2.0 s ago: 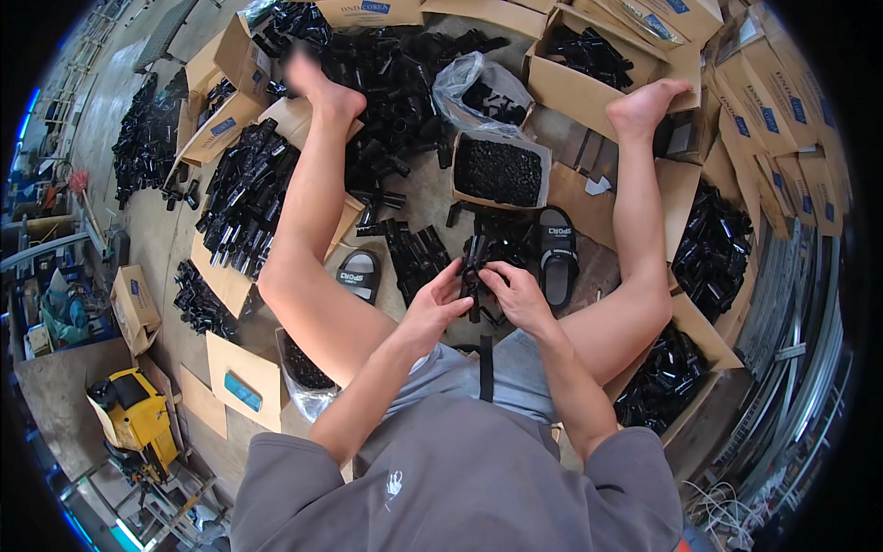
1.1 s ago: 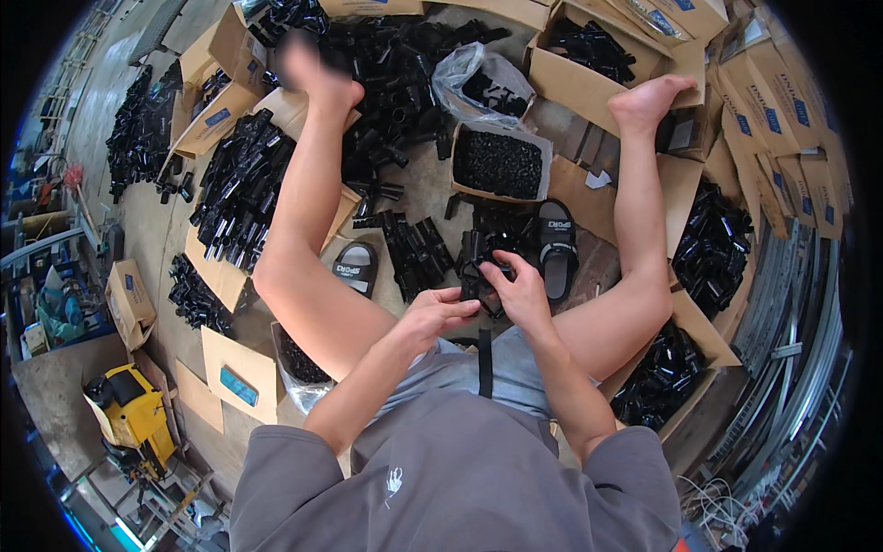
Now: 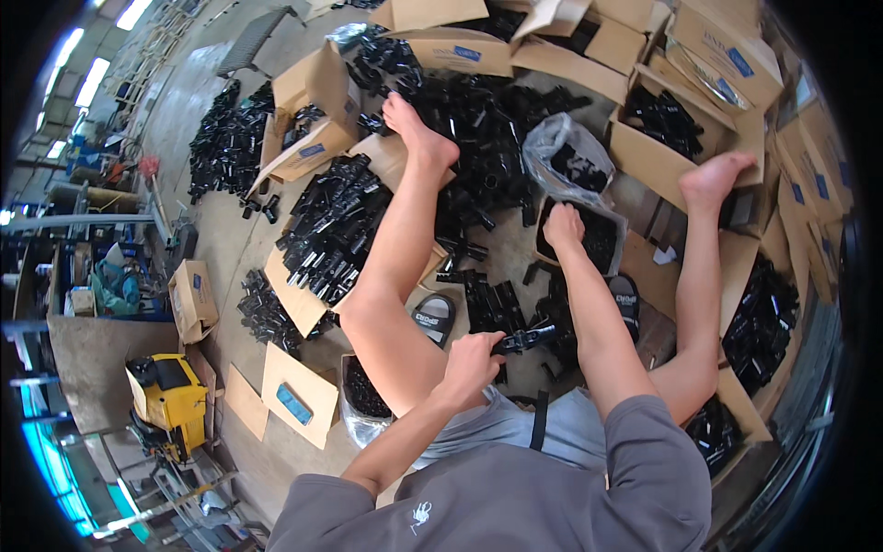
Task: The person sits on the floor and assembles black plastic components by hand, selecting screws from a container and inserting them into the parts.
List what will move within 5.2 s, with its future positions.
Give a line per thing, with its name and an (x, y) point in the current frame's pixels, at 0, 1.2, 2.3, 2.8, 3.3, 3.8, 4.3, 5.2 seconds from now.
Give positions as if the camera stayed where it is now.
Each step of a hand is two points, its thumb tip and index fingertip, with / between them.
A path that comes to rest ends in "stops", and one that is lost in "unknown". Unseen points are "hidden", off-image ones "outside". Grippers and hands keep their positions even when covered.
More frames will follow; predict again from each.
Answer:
black multi-socket pipe joint: (521, 339) (526, 335) (536, 318) (519, 301) (526, 298) (523, 281) (532, 288) (533, 288)
left hand: (502, 358)/(502, 336) (523, 344)/(533, 326) (526, 337)/(529, 322) (503, 323)/(520, 321) (512, 323)/(523, 311) (520, 310)/(522, 290) (532, 319)/(529, 295) (530, 323)/(529, 297)
right hand: (552, 220)/(558, 213) (536, 336)/(538, 330) (608, 281)/(607, 276) (574, 252)/(569, 248) (567, 252)/(569, 248) (539, 302)/(539, 292) (542, 311)/(543, 300) (546, 315)/(548, 305)

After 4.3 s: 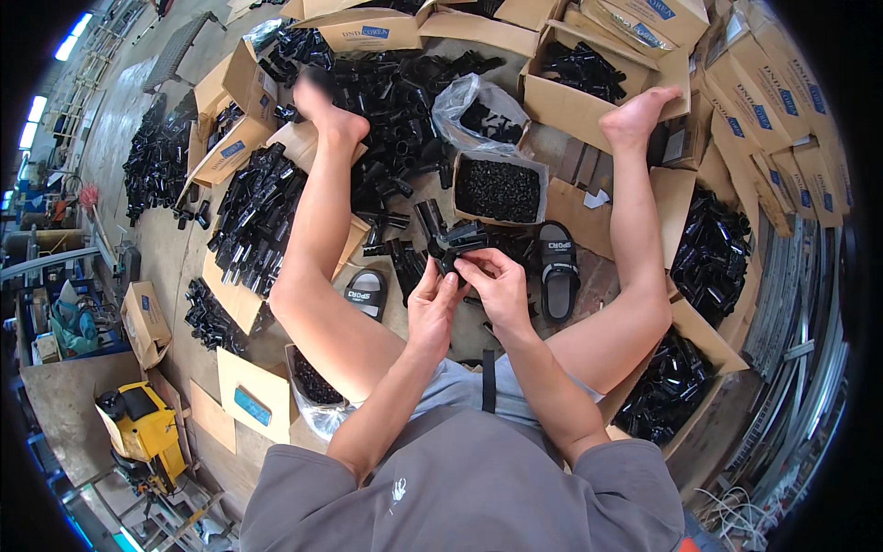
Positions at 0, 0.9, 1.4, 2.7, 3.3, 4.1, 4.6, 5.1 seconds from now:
black multi-socket pipe joint: (447, 241) (448, 243) (451, 240) (462, 246) (551, 102) hidden hidden hidden
left hand: (451, 274)/(446, 250) (452, 278)/(448, 253) (452, 276)/(451, 256) (458, 277)/(449, 253) (435, 270)/(435, 261) (461, 238)/(449, 222) (449, 257)/(448, 246) (463, 253)/(471, 250)
right hand: (460, 264)/(460, 252) (465, 266)/(466, 257) (464, 264)/(468, 259) (475, 258)/(505, 231) (581, 121)/(580, 122) (488, 254)/(496, 245) (482, 240)/(487, 243) (482, 272)/(483, 253)

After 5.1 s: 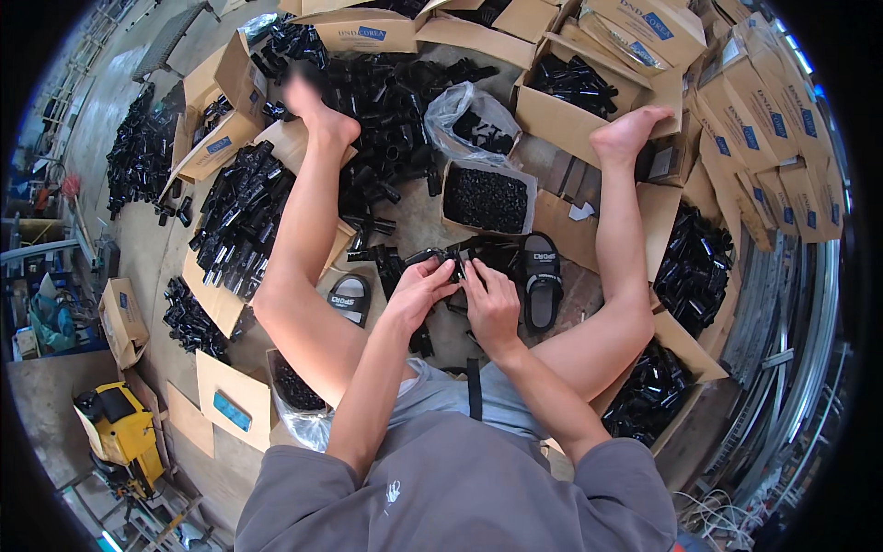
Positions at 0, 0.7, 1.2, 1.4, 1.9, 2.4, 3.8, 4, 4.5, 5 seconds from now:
black hinged pipe joint: (435, 261) (438, 283) (438, 282) (437, 282) (412, 266) (401, 272) (435, 271) (435, 271) stops
black joint half-shell: (465, 262) (482, 283) (476, 282) (475, 280) hidden hidden hidden hidden hidden hidden
left hand: (451, 262)/(459, 260) (460, 302)/(464, 290) (454, 301)/(459, 292) (451, 299)/(456, 291) (423, 283)/(428, 272) (408, 288)/(415, 273) (450, 291)/(451, 278) (452, 290)/(451, 278) (443, 289)/(430, 280) (431, 281)/(436, 273)
right hand: (470, 282)/(471, 263) (480, 284)/(478, 278) (472, 281)/(473, 276) (468, 280)/(469, 275) (470, 197)/(472, 196) (458, 205)/(462, 202) (459, 278)/(457, 269) (460, 278)/(458, 271) (448, 278)/(445, 277) (450, 273)/(445, 275)

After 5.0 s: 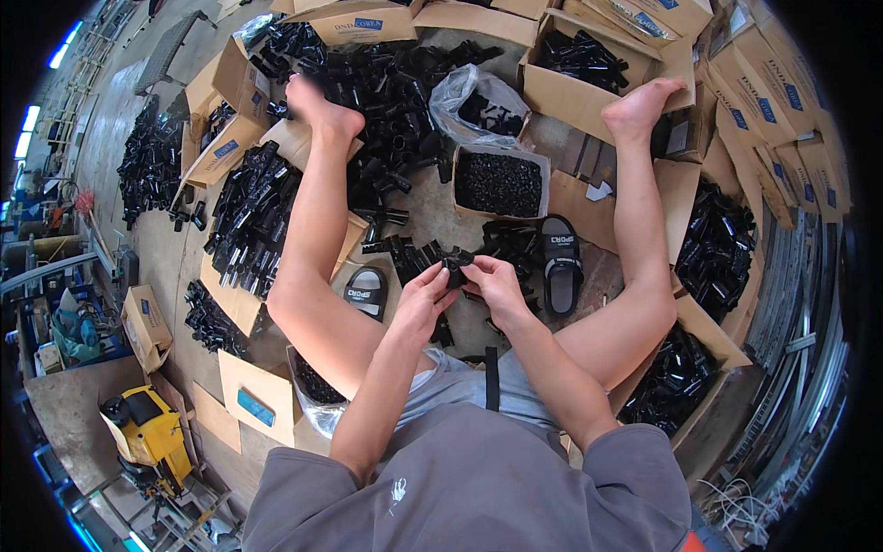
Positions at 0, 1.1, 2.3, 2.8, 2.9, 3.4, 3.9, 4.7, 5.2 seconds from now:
black hinged pipe joint: (453, 266) (417, 254) (426, 248) (428, 252) (427, 252) (435, 253) (435, 253) (439, 254) (443, 254)
left hand: (445, 271)/(451, 262) (416, 264)/(414, 258) (434, 267)/(424, 255) (436, 269)/(426, 258) (438, 271)/(428, 259) (441, 273)/(432, 262) (444, 271)/(435, 261) stops
right hand: (464, 262)/(459, 263) (470, 201)/(470, 197) (445, 254)/(447, 252) (449, 258)/(450, 257) (450, 259)/(451, 258) (454, 264)/(454, 261) (455, 261)/(458, 260) stops

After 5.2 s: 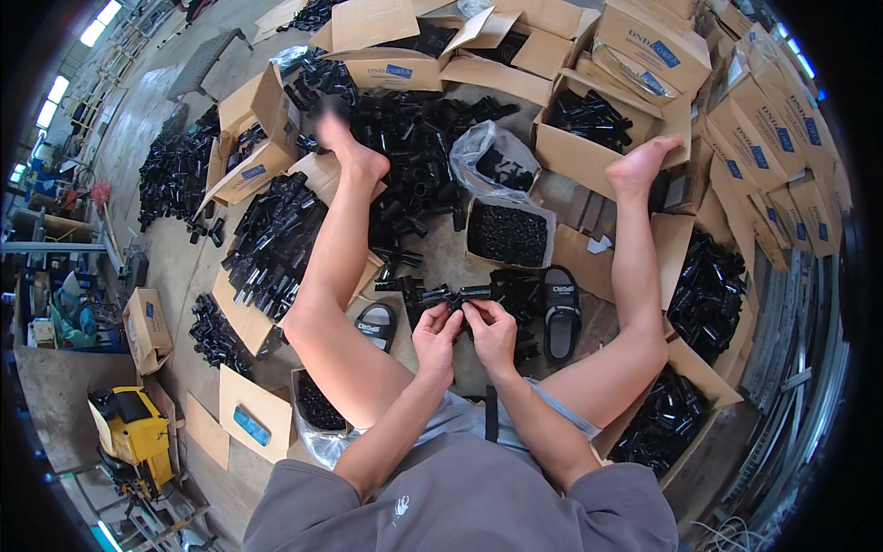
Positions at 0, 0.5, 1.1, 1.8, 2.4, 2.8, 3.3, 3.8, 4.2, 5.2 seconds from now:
black hinged pipe joint: (453, 295) (460, 300) (389, 279) (378, 297) (439, 297) (448, 307) (449, 305) (436, 299) (413, 309) (422, 311)
left hand: (457, 314)/(449, 303) (451, 308)/(450, 301) (398, 282)/(403, 271) (381, 300)/(389, 285) (442, 304)/(442, 302) (450, 314)/(453, 300) (455, 314)/(456, 299) (442, 306)/(444, 296) (422, 320)/(421, 302) (429, 323)/(430, 305)
right hand: (466, 306)/(470, 300) (484, 297)/(483, 290) (474, 291)/(472, 290) (459, 314)/(462, 311) (466, 320)/(465, 302) (468, 332)/(472, 318) (471, 332)/(468, 314) (504, 272)/(503, 261) (483, 242)/(483, 235) (476, 236)/(474, 228)

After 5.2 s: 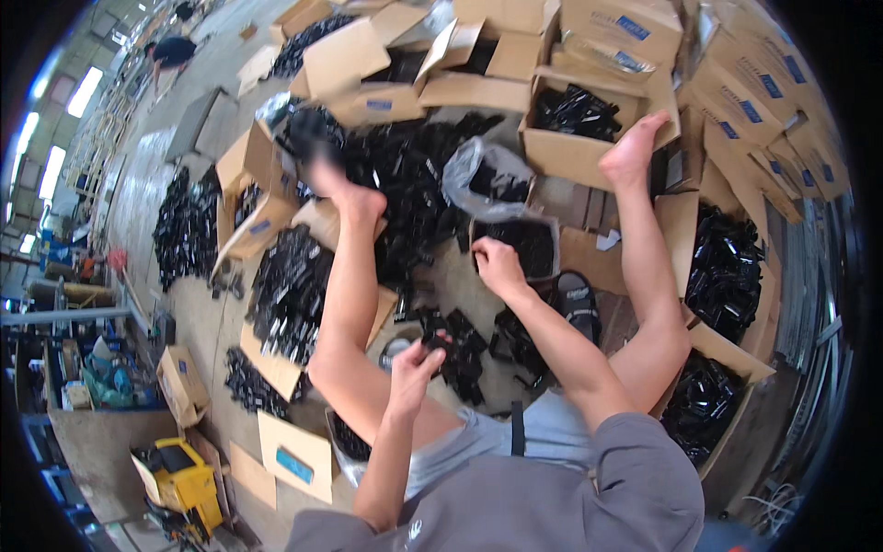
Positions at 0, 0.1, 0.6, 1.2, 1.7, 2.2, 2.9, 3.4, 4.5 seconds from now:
black hinged pipe joint: (433, 342) (429, 338) (451, 333) (457, 334) (465, 347) (464, 350) (455, 337) (452, 333) (467, 333)
small black screw: (473, 254) (459, 281) (466, 333) hidden hidden hidden hidden hidden hidden
left hand: (441, 353)/(441, 336) (438, 351)/(438, 333) (456, 340)/(458, 323) (462, 337)/(462, 325) (463, 344)/(470, 349) (452, 342)/(461, 345) (454, 337)/(453, 345) (450, 333)/(448, 338) (468, 336)/(463, 337)
right hand: (478, 258)/(474, 250) (463, 279)/(463, 273) (474, 338)/(476, 332) (475, 351)/(479, 335) (478, 349)/(476, 341) (486, 309)/(487, 304) (509, 264)/(510, 261) (476, 322)/(476, 316) (480, 333)/(483, 325)

